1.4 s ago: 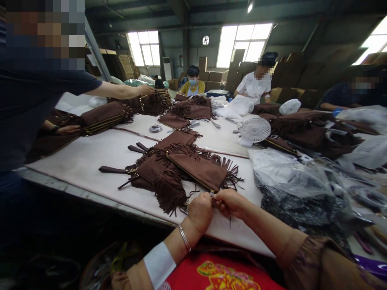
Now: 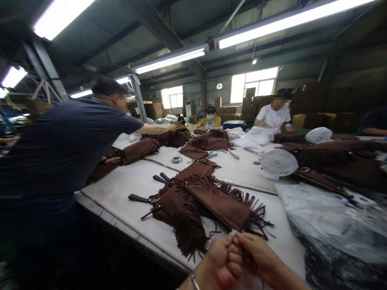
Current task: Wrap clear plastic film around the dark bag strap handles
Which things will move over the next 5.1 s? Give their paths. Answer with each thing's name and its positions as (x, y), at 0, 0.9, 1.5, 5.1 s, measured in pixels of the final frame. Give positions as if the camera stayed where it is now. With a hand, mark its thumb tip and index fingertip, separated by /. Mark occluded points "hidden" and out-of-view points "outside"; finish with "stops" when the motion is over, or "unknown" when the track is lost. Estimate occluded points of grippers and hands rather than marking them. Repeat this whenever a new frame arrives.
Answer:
brown fringed pouch with wrist strap: (220, 205) (218, 203) (218, 202) (221, 182)
left hand: (235, 235)/(232, 242) (236, 238)/(241, 251) (235, 234)/(236, 245) unknown
right hand: (234, 233)/(235, 242) (236, 236)/(237, 240) (233, 232)/(229, 232) (245, 223)/(248, 213)

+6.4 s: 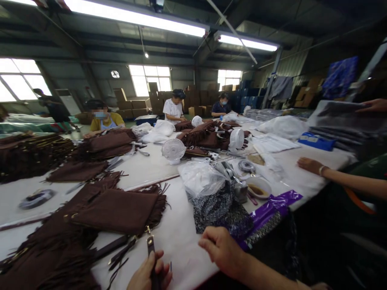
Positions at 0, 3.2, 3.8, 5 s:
brown fringed pouch with wrist strap: (120, 210) (119, 212) (116, 219) hidden
clear plastic film sleeve: hidden hidden (191, 238) (167, 261)
right hand: (201, 242)/(207, 253) (211, 200)/(211, 203) (190, 244)/(197, 252) (170, 247)/(175, 251)

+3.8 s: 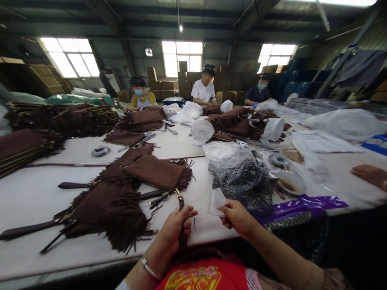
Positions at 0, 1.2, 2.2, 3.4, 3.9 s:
clear plastic film sleeve: (216, 202) (195, 212) (197, 205) (202, 240) (202, 241)
right hand: (216, 206)/(221, 214) (198, 203)/(202, 208) (196, 192)/(202, 199) (195, 231)/(201, 238) (195, 231)/(199, 238)

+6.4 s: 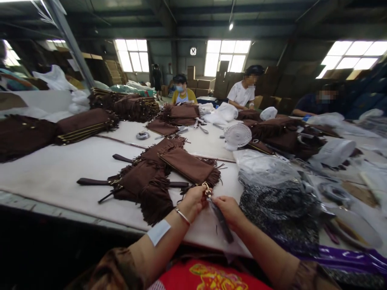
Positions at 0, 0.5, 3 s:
clear plastic film sleeve: (223, 226) (218, 223) (211, 229)
left hand: (206, 187)/(209, 189) (206, 188)/(207, 190) (207, 196)/(208, 196)
right hand: (212, 198)/(214, 206) (206, 188)/(207, 195) (205, 189)/(204, 192)

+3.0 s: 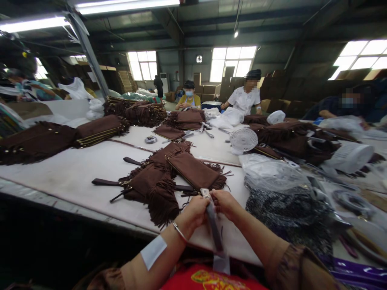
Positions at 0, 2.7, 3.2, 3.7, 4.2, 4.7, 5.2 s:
clear plastic film sleeve: (216, 232) (189, 243) (191, 242) (204, 210) (190, 246) (207, 204) (209, 202)
left hand: (212, 199)/(213, 199) (202, 211)/(203, 214) (205, 211)/(207, 215) (204, 211)/(204, 218) (207, 208)/(205, 217) (210, 208)/(204, 216) (214, 209)/(205, 215)
right hand: (210, 192)/(209, 196) (203, 192)/(207, 199) (207, 192)/(210, 197) (209, 191)/(211, 196) (206, 207)/(205, 208) (284, 196)/(279, 190) unknown

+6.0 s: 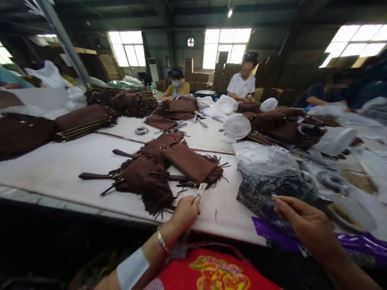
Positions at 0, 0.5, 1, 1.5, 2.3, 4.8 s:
brown fringed pouch with wrist strap: (191, 163) (189, 164) (189, 165) (190, 166) (194, 167) (200, 157)
clear plastic film sleeve: (197, 198) (200, 195) (200, 196) (188, 233) (193, 223) hidden
small twist tie: (274, 197) (198, 199) (201, 203) (198, 202) (200, 197) hidden
left hand: (199, 199)/(199, 211) (193, 207)/(197, 208) (194, 206)/(196, 209) (199, 202)/(200, 208) (204, 203)/(202, 210) unknown
right hand: (278, 205)/(275, 201) (198, 198)/(201, 205) (201, 203)/(202, 207) (199, 200)/(201, 205) (201, 193)/(201, 199) (248, 156)/(250, 157)

